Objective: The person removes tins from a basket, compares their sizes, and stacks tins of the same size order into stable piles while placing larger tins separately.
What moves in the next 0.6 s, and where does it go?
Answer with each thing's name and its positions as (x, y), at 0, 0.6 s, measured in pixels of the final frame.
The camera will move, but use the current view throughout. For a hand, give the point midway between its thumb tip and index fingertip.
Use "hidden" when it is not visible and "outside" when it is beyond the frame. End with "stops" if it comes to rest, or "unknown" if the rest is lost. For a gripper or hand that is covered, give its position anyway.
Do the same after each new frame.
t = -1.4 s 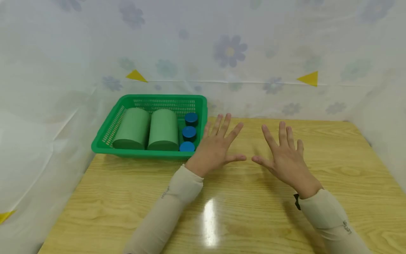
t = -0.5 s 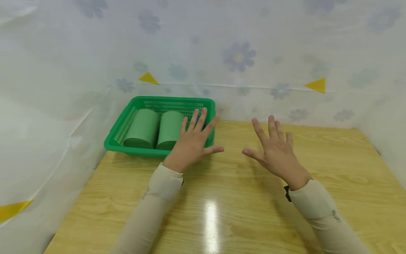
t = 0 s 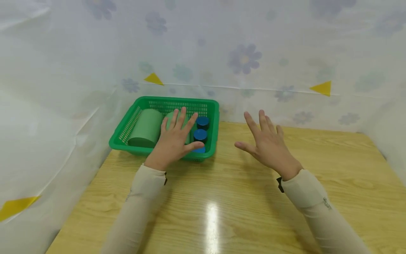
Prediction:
left hand: (201, 129) (176, 128)
right hand: (243, 128) (224, 119)

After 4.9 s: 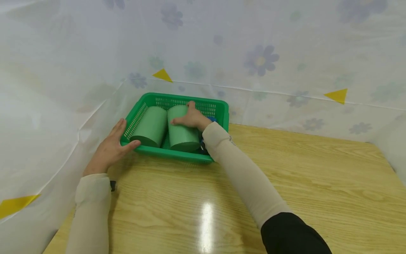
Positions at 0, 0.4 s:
large green tin: (183, 129) (181, 121)
right hand: (181, 111) (185, 101)

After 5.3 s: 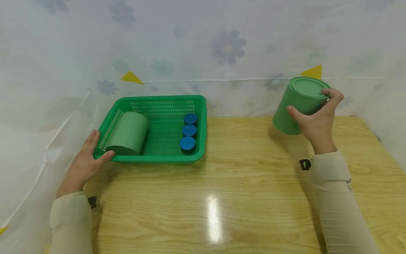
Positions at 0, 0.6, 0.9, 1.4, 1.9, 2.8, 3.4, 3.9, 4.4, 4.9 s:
large green tin: (299, 105) (298, 110) (298, 113) (300, 116) (300, 117) (296, 124) stops
right hand: (308, 98) (307, 105) (307, 108) (309, 112) (311, 108) (298, 93) (259, 95) unknown

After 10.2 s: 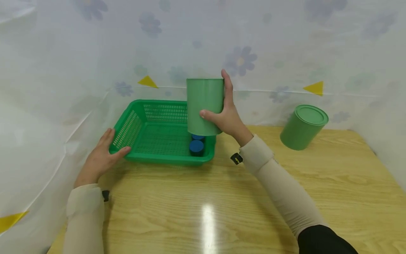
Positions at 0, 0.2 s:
right hand: (214, 89) (220, 97)

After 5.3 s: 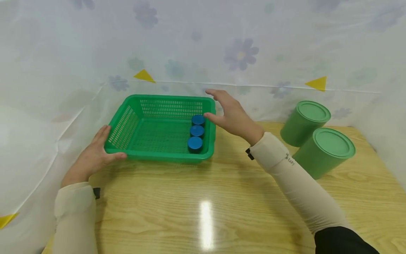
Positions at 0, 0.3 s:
right hand: (207, 103) (190, 117)

